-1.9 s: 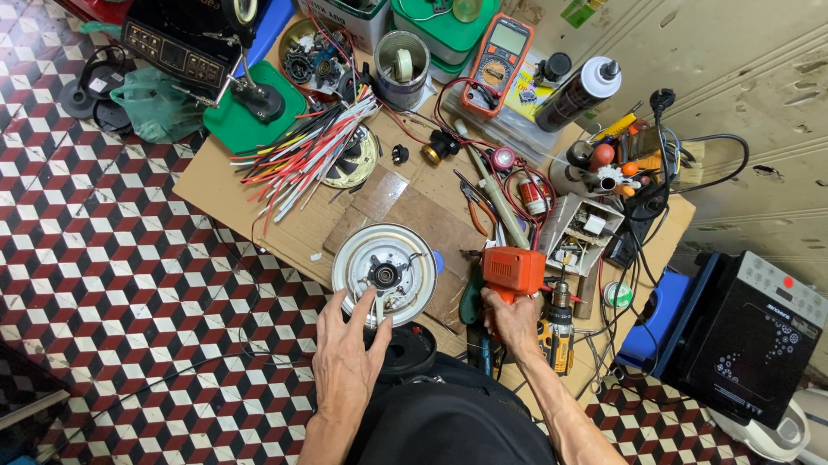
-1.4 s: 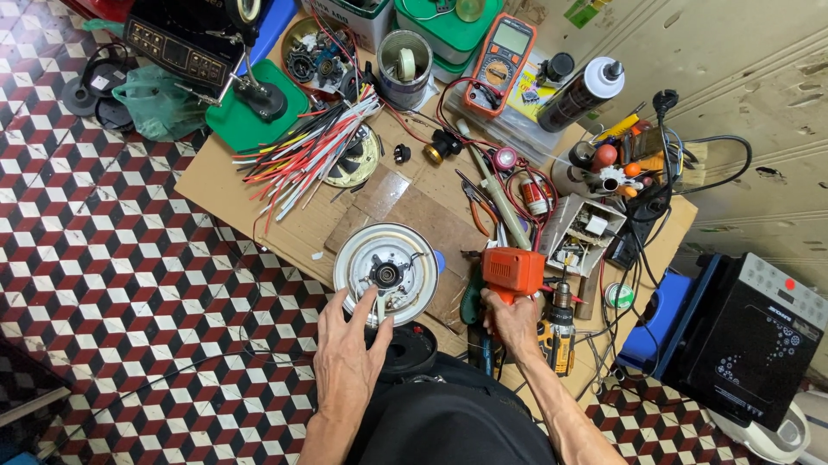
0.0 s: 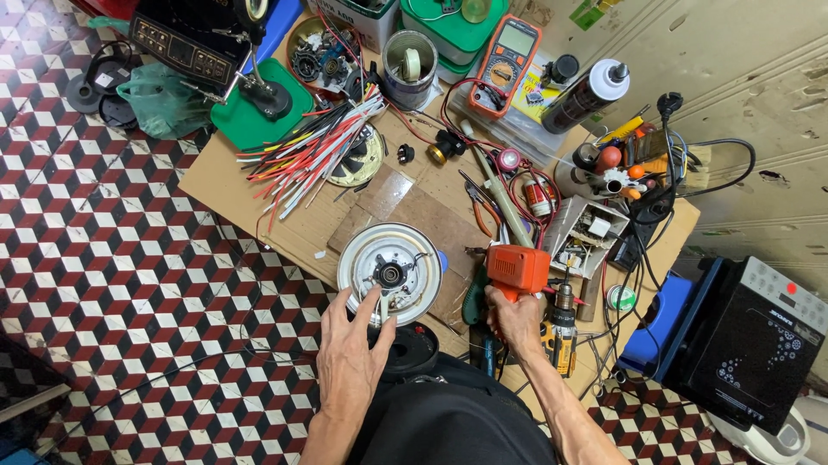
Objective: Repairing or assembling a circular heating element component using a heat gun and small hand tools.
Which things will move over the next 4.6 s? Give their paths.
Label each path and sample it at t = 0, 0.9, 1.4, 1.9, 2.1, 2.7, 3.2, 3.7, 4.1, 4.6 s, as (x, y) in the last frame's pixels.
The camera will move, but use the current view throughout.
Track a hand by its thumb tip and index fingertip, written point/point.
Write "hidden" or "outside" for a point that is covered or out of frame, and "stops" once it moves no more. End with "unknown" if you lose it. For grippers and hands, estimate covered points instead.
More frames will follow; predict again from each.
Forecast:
orange soldering gun: (517, 269) (519, 268) (524, 272) (518, 267) (518, 269) (546, 287) (502, 304) (459, 307) (451, 308) (440, 315)
right hand: (491, 289)/(491, 303) (490, 288)/(491, 300) (495, 292)/(493, 298) (489, 286)/(488, 299) (488, 287)/(488, 295) (511, 307)/(509, 311) (469, 339)/(473, 331) (434, 337)/(439, 315) (426, 335)/(428, 297) (419, 338)/(418, 301)

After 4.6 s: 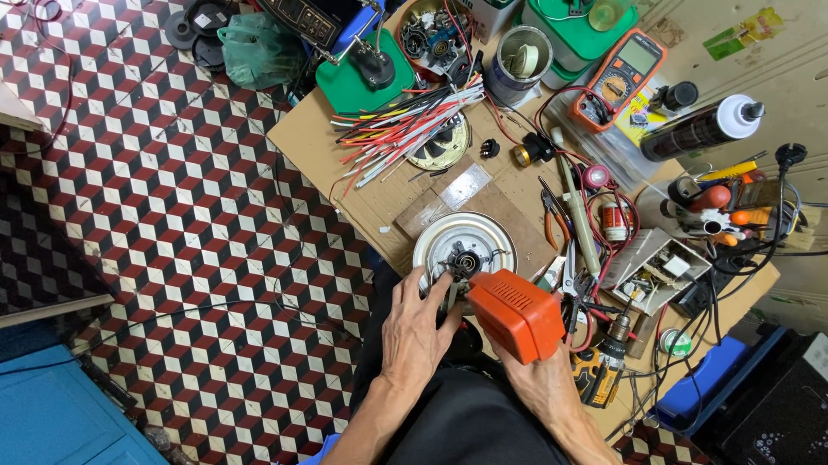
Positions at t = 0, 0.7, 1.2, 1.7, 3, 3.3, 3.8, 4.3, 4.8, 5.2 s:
left hand: (458, 313)/(446, 275) (459, 314)/(445, 276) (458, 312)/(444, 275) (455, 314)/(443, 275) (445, 274)/(440, 276) (446, 275)/(440, 278) (446, 276)/(439, 279) (406, 296)/(410, 293) (448, 294)/(435, 278) (441, 277)/(397, 242)
right hand: (489, 332)/(496, 295) (493, 344)/(493, 321) (491, 341)/(491, 310) (488, 335)/(487, 303) (497, 337)/(501, 317) (494, 336)/(498, 313) (495, 339)/(498, 314) (490, 335)/(495, 300) (487, 333)/(494, 293) (487, 333)/(494, 293)

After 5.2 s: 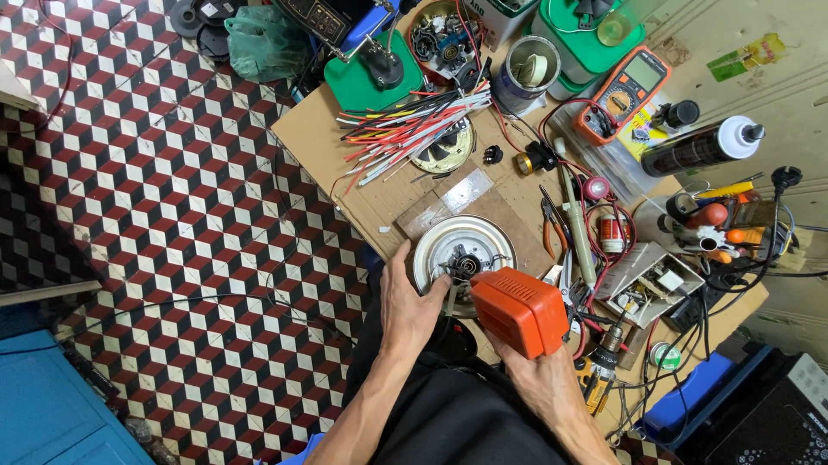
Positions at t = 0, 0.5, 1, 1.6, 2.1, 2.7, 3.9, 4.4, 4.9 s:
orange soldering gun: (519, 310) (520, 310) (520, 312) (519, 312) (520, 313) (531, 312) (721, 378) (702, 314) (693, 309)
round metal heating element: (464, 266) (465, 267) (465, 267) (464, 267) (463, 267) (465, 267) (469, 261) (454, 254) (442, 251)
left hand: (444, 276)/(401, 239) (448, 276)/(419, 246) (447, 275)/(417, 243) (448, 278)/(415, 246) (448, 277)/(414, 246) (447, 275)/(414, 243) (453, 270)/(421, 242) (439, 262)/(409, 235) (424, 259)/(398, 231)
right hand: (488, 334)/(498, 294) (489, 333)/(498, 293) (488, 336)/(500, 293) (490, 335)/(499, 295) (488, 334)/(498, 294) (497, 333)/(510, 295) (669, 362)/(657, 366) (660, 306)/(641, 316) (658, 301)/(642, 308)

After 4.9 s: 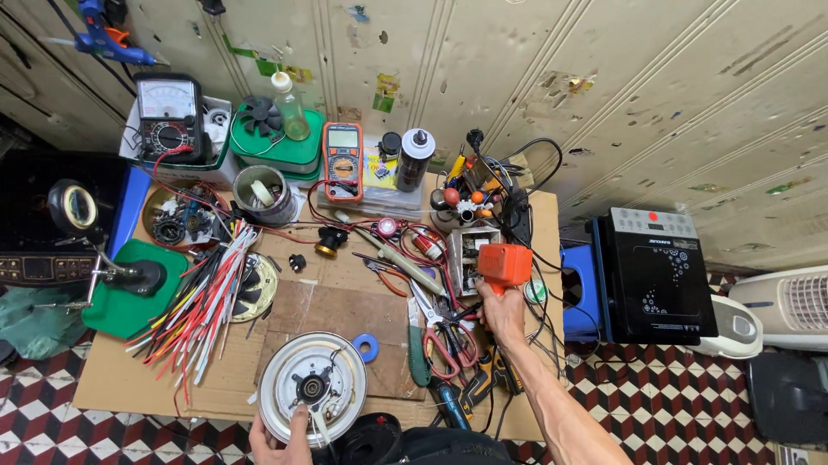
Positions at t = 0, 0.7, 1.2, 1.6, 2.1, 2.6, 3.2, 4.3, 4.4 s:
orange soldering gun: (503, 266) (505, 266) (497, 269) (494, 290) (413, 338) (362, 338) (378, 321) (322, 374) (322, 374)
left hand: (301, 409)/(263, 406) (305, 413)/(270, 410) (307, 405)/(276, 400) (308, 404)/(274, 400) (289, 420)/(271, 408) (330, 462)/(315, 464) outside (283, 443)/(290, 442) (273, 408)/(270, 390)
right hand: (479, 282)/(480, 291) (478, 281)/(481, 289) (481, 276)/(486, 278) (486, 285)/(490, 281) (450, 329)/(464, 305) (415, 329)/(416, 296) (411, 324)/(421, 295) (390, 328)/(386, 337) (357, 318)/(358, 316)

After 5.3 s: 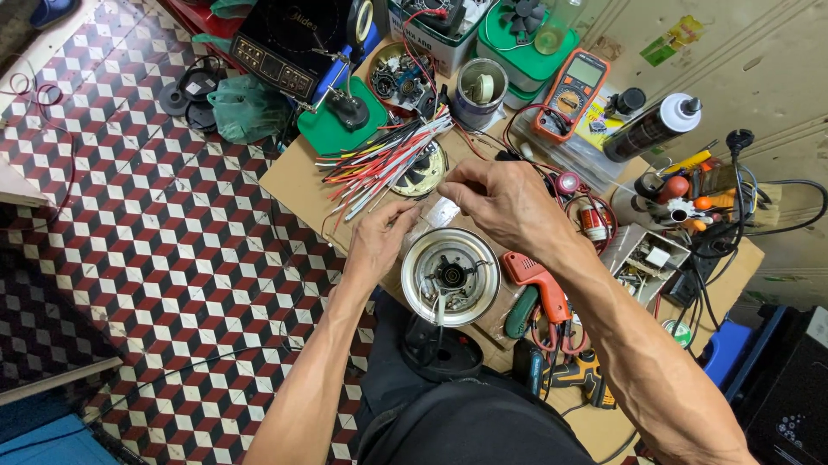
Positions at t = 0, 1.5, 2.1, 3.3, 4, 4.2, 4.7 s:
orange soldering gun: (533, 278) (533, 278) (545, 258) (528, 318) (510, 325) stops
left hand: (412, 213)/(418, 205) (426, 260)/(426, 258) (428, 293)/(427, 283) (425, 290)/(419, 286) stops
right hand: (445, 191)/(451, 191) (482, 214)/(469, 221) (540, 285)/(567, 265) (496, 349)/(485, 324) (481, 348)/(485, 312) stops

